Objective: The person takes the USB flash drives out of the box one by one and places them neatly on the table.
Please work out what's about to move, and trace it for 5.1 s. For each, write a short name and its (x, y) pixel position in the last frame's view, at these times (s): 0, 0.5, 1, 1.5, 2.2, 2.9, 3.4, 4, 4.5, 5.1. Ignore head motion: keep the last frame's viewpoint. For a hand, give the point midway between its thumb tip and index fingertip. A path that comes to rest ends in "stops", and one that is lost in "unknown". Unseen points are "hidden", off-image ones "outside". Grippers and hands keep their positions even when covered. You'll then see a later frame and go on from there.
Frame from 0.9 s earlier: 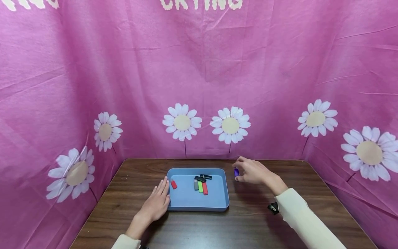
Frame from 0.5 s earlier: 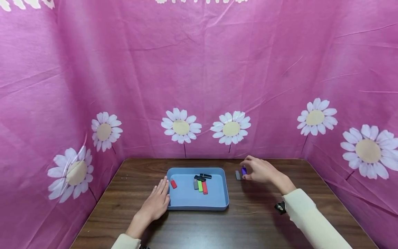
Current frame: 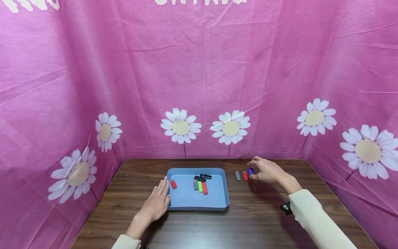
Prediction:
right hand: (254, 173) (259, 172) (261, 172) (260, 174) (257, 178) (259, 178) (257, 176) (244, 173) (228, 173) (210, 172)

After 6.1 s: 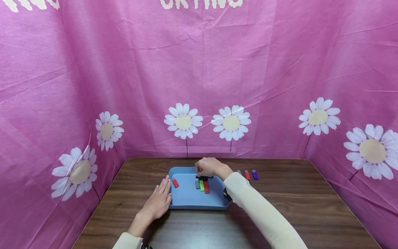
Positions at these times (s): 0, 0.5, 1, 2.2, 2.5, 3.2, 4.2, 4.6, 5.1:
gray USB flash drive: (198, 185) (198, 185) (196, 186) (193, 185) (194, 185) (204, 180) (225, 177) (233, 177) (243, 177)
right hand: (201, 176) (198, 186) (199, 191) (195, 188) (196, 187) (205, 184) (228, 179) (236, 179) (246, 179)

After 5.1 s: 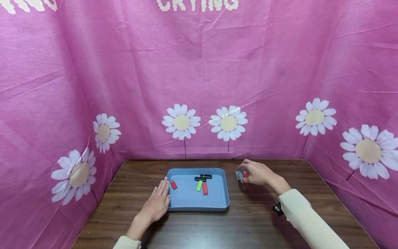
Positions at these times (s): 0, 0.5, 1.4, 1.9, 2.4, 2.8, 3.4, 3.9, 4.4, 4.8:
gray USB flash drive: (241, 175) (249, 174) (261, 175) (262, 174) (262, 175) (262, 176) (262, 176) hidden hidden hidden
right hand: (244, 177) (253, 176) (264, 176) (267, 176) (267, 177) (267, 178) (267, 178) (264, 176) (253, 176) (239, 175)

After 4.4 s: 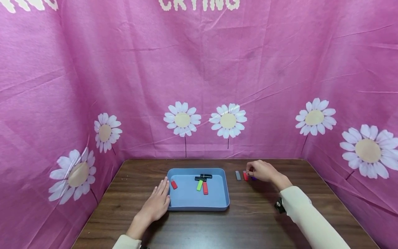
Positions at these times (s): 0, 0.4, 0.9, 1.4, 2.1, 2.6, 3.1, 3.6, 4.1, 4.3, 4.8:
red USB flash drive: (174, 185) (174, 185) (174, 185) (174, 185) (174, 185) (174, 185) (174, 184) (177, 184) (178, 184) (181, 182) (183, 181)
right hand: (253, 175) (239, 175) (222, 174) (204, 177) (192, 178) (183, 178) (176, 185) (181, 187) (179, 186) (182, 185) (185, 183)

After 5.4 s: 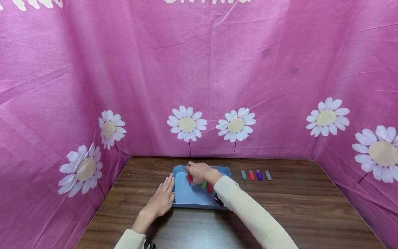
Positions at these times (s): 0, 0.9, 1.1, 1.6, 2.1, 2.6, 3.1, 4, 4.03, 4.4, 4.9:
red USB flash drive: (190, 178) (204, 180) (208, 179) (214, 179) (223, 179) (230, 177) (238, 176) (253, 176) (254, 176) (261, 175) (268, 174)
right hand: (191, 181) (206, 183) (209, 182) (217, 181) (225, 182) (232, 179) (242, 177) (258, 177) (259, 177) (266, 176) (272, 175)

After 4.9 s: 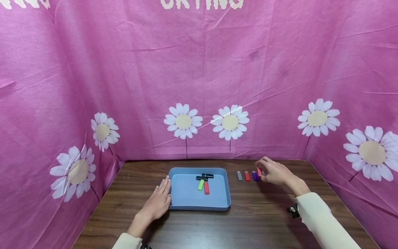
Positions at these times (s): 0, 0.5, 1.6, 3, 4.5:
red USB flash drive: (259, 172) (265, 171) (273, 175) (273, 177) hidden
right hand: (264, 173) (270, 173) (279, 177) (278, 178) (245, 175)

